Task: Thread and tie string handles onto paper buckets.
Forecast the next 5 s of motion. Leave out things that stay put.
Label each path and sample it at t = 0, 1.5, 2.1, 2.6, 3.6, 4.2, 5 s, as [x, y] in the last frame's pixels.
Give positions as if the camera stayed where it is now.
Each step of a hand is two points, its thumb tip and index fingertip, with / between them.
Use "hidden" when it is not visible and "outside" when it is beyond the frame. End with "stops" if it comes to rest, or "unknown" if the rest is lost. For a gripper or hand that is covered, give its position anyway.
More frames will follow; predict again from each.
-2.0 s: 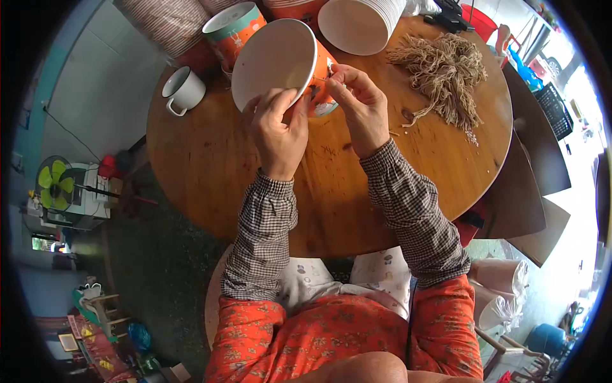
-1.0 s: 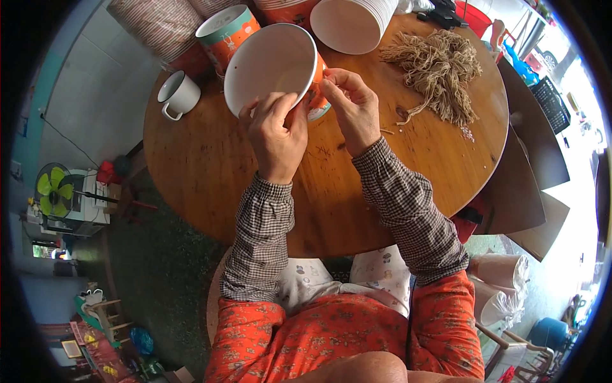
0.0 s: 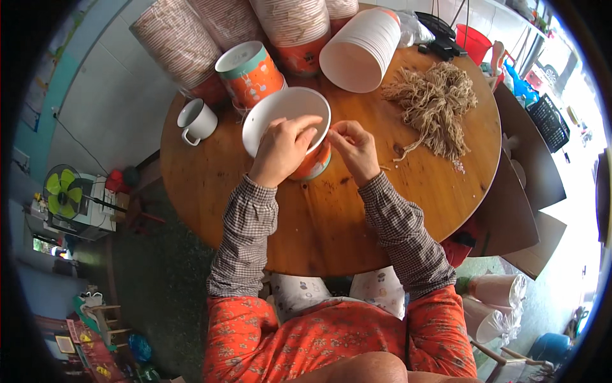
orange paper bucket with white interior: [289, 129] [306, 152] stops
piece of tan twine: [325, 137] [348, 140] [353, 148] [347, 182] [342, 181] [347, 165] [358, 156]
left hand: [312, 129]/[316, 122] [333, 119]/[336, 127] [333, 102]/[336, 113] [319, 117]/[324, 113] [330, 134]/[331, 132] [343, 130]/[347, 129] [362, 134]/[362, 131]
right hand: [328, 133]/[331, 134] [356, 136]/[356, 144] [347, 154]/[347, 154] [351, 155]/[349, 158] [356, 172]/[356, 172] [360, 151]/[367, 138] [368, 162]/[365, 152]

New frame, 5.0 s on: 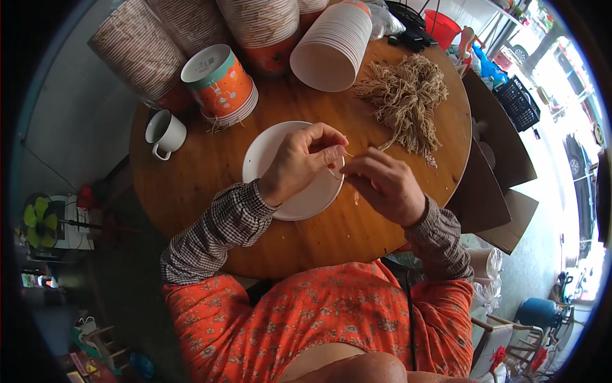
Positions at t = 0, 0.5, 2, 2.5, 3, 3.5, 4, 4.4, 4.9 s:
orange paper bucket with white interior: [293, 171] [293, 171] [293, 171] [293, 171] [293, 171] [293, 171] [293, 171] [293, 171] [303, 134]
piece of tan twine: [341, 172] [347, 179] [349, 160] [345, 167] [345, 168] [345, 166] [344, 166] [346, 145] [315, 91]
left hand: [344, 150]/[342, 144] [340, 153]/[341, 141] [344, 150]/[350, 150] [342, 149]/[347, 149] [342, 150]/[346, 144] [339, 146]/[339, 136] [337, 151]/[339, 149] [338, 124]/[343, 123] [305, 88]/[311, 90]
right hand: [352, 180]/[349, 170] [372, 143]/[372, 137] [354, 159]/[358, 147] [349, 155]/[356, 143] [349, 154]/[354, 143] [350, 157]/[354, 150] [352, 149]/[353, 142] [347, 125]/[347, 118] [317, 98]/[316, 88]

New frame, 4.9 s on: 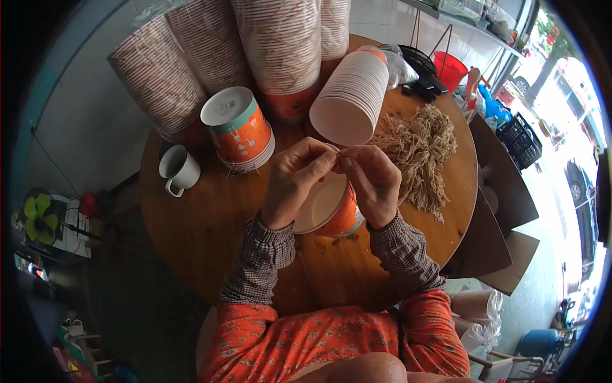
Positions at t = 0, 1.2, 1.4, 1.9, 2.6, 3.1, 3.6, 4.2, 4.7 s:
orange paper bucket with white interior: [325, 199] [332, 203] [329, 203] [330, 205] [324, 203] [318, 190] [323, 167] [320, 172] [331, 179]
piece of tan twine: [339, 158] [353, 180] [340, 163] [351, 189] [407, 185] [401, 188] [386, 185] [375, 175] [362, 178]
left hand: [330, 155]/[336, 156] [341, 171]/[342, 165] [328, 163]/[328, 161] [342, 172]/[345, 159] [360, 211]/[355, 208] [336, 191]/[336, 191] [331, 193]/[335, 190] [325, 206]/[325, 204] [314, 213]/[313, 212]
right hand: [342, 165]/[341, 154] [352, 161]/[351, 157] [345, 167]/[346, 157] [355, 170]/[352, 158] [475, 142]/[481, 140] [482, 184]/[493, 183] [435, 168]/[444, 160] [437, 141]/[442, 135] [429, 132]/[426, 126]

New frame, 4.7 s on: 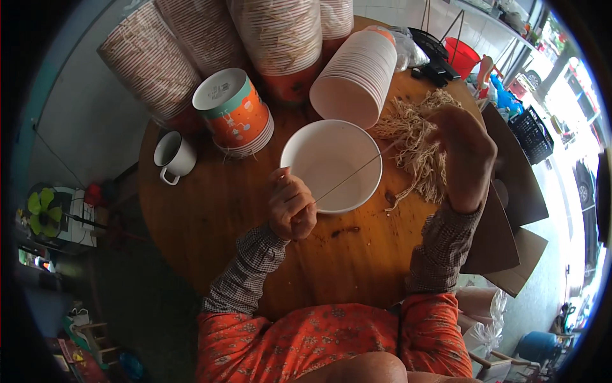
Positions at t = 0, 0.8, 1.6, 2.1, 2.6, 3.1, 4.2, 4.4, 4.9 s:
orange paper bucket with white interior: [331, 167] [317, 166] [319, 170] [319, 170] [319, 170] [319, 170] [302, 150] [317, 153] [327, 154]
piece of tan twine: [363, 168] [384, 167] [333, 168] [336, 174] [337, 166] [352, 164] [315, 134] [319, 131] [328, 138]
left hand: [310, 204]/[309, 203] [265, 174]/[272, 159] [318, 158]/[311, 171] [332, 170]/[319, 180] [330, 169]/[323, 167] [370, 198]/[362, 182] [336, 183]/[334, 164] [324, 176]/[324, 159] [336, 188]/[341, 165]
right hand: [443, 118]/[439, 111] [451, 112]/[441, 106] [355, 159]/[347, 154] [342, 176]/[342, 170] [342, 170]/[344, 160] [375, 126]/[371, 126] [362, 169]/[360, 162] [356, 179]/[357, 173] [353, 185]/[357, 182]

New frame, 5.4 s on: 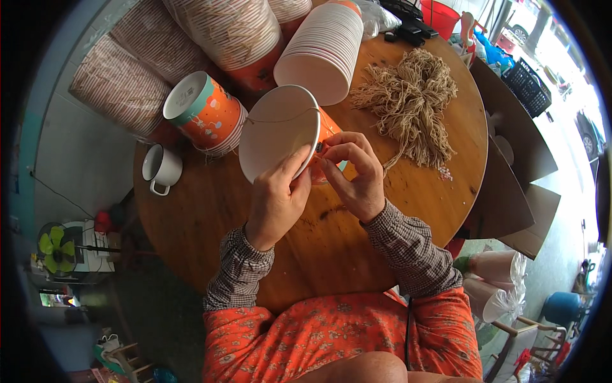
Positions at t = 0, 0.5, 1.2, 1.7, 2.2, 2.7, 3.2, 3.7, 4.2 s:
orange paper bucket with white interior: [288, 136] [275, 153] [287, 158] [281, 163] [283, 166] [265, 175] [279, 182] [285, 184] [320, 173]
piece of tan twine: [287, 119] [313, 164] [309, 165] [306, 156] [290, 162] [298, 166] [308, 172] [321, 186] [321, 203]
left hand: [308, 170]/[310, 145] [301, 165]/[304, 165] [295, 164]/[301, 165] [311, 169]/[311, 164] [315, 180]/[320, 180] [295, 171]/[303, 165] [308, 184]/[316, 178] [323, 204]/[321, 200] [300, 203]/[300, 188]
right hand: [325, 164]/[328, 159] [317, 172]/[319, 163] [345, 148]/[346, 140] [320, 188]/[326, 159] [316, 187]/[316, 152] [317, 183]/[316, 168] [326, 168]/[323, 163] [329, 169]/[327, 163] [340, 195]/[339, 192]

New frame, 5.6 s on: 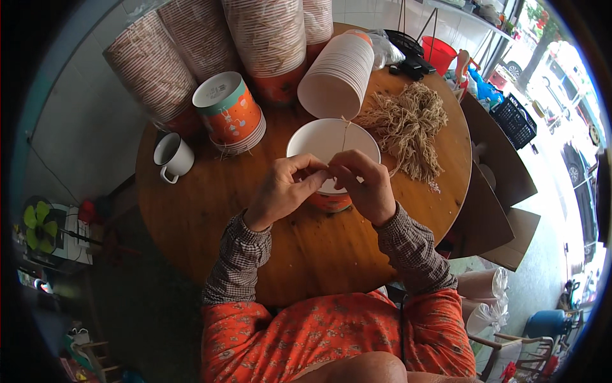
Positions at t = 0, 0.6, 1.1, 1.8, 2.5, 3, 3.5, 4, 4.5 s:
piece of tan twine: [342, 146] [332, 152] [343, 146] [337, 144] [337, 150] [336, 151] [330, 146] [328, 149] [329, 151]
left hand: [325, 174]/[329, 173] [315, 161]/[321, 163] [327, 173]/[331, 171] [332, 179]/[336, 176] [328, 174]/[332, 164] [326, 173]/[329, 168] [323, 173]/[329, 167] [322, 175]/[325, 163] [318, 167]/[324, 161]

